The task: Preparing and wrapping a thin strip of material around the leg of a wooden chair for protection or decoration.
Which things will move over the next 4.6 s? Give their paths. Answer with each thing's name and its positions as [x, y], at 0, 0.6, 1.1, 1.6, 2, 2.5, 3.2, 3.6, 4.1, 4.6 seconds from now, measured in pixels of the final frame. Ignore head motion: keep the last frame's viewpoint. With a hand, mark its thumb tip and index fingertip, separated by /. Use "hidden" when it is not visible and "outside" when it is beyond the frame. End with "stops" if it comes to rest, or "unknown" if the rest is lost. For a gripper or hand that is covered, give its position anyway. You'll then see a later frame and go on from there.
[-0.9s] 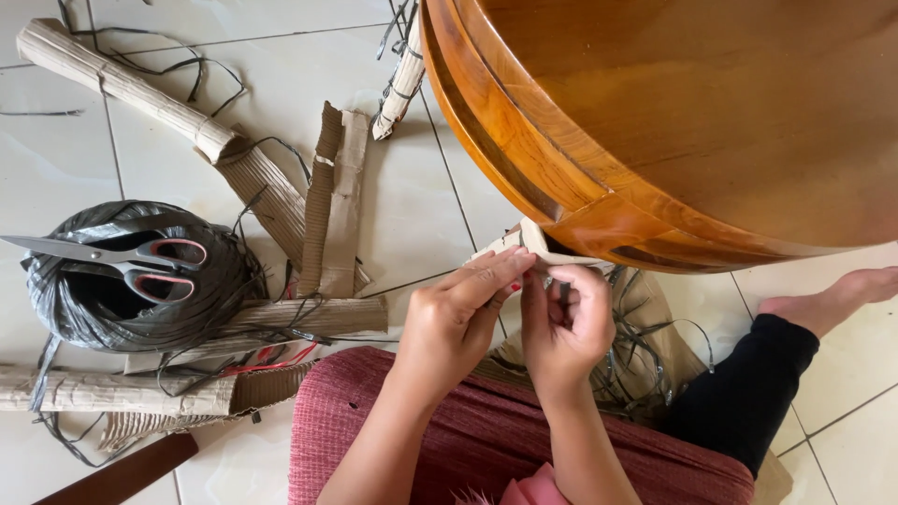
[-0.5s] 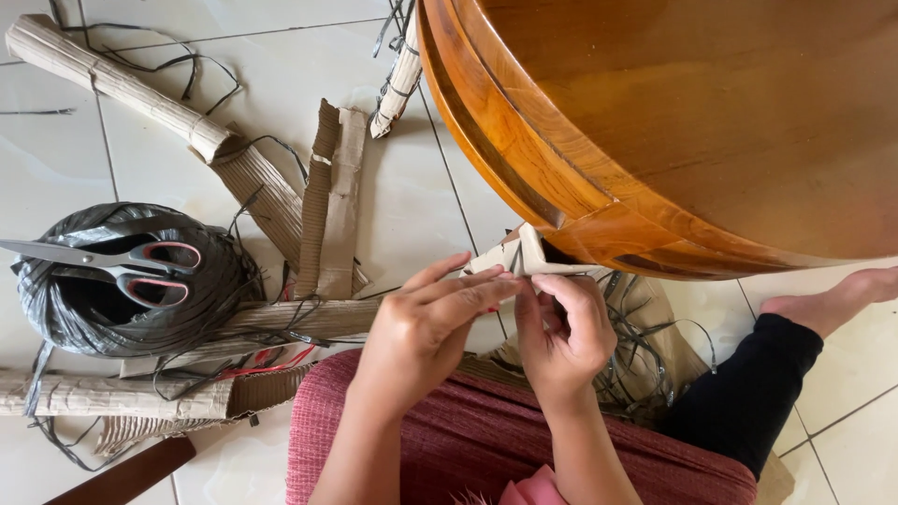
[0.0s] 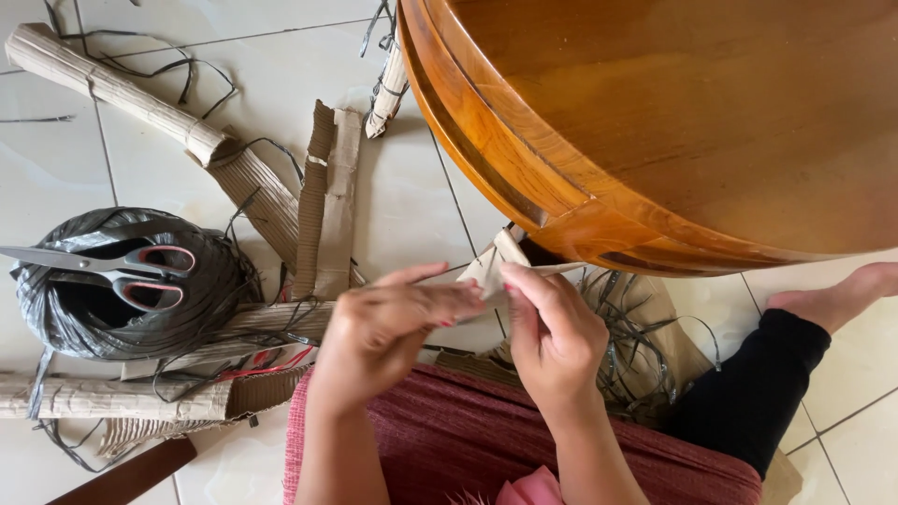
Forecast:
black plastic raffia string: [494, 281] [548, 284] [586, 285] [576, 280] [571, 280] [545, 274] [559, 290] [538, 277] [561, 266] [587, 293]
left hand: [445, 304]/[470, 316] [520, 286]/[533, 277] [560, 298]/[575, 278] [565, 295]/[568, 286] [557, 291]/[558, 285] [527, 276]/[518, 249] [545, 320]/[536, 319] [488, 275]/[495, 285] [562, 283]/[547, 270] [556, 293]/[563, 273]
right hand: [517, 279]/[503, 262] [521, 305]/[514, 291] [560, 340]/[576, 332] [565, 301]/[582, 291] [569, 286]/[572, 287] [575, 282]/[562, 289] [578, 301]/[594, 291] [594, 260]/[594, 270] [597, 262]/[603, 254] [587, 313]/[596, 298]

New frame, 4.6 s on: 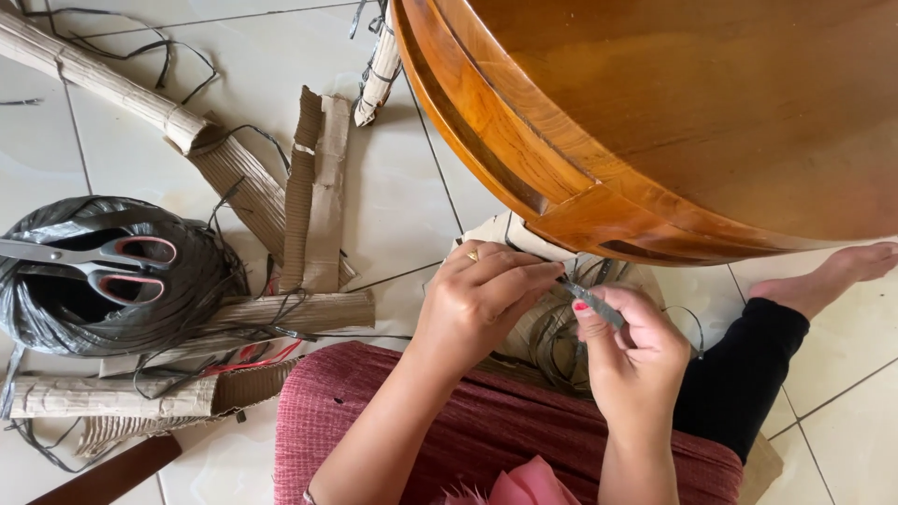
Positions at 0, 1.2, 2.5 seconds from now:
black plastic raffia string: [578, 289] [554, 273] [546, 283]
left hand: [549, 288]/[556, 268] [538, 286]/[545, 274] [536, 301]/[526, 260]
right hand: [577, 309]/[587, 294] [548, 280]/[554, 287] [552, 307]/[554, 289]

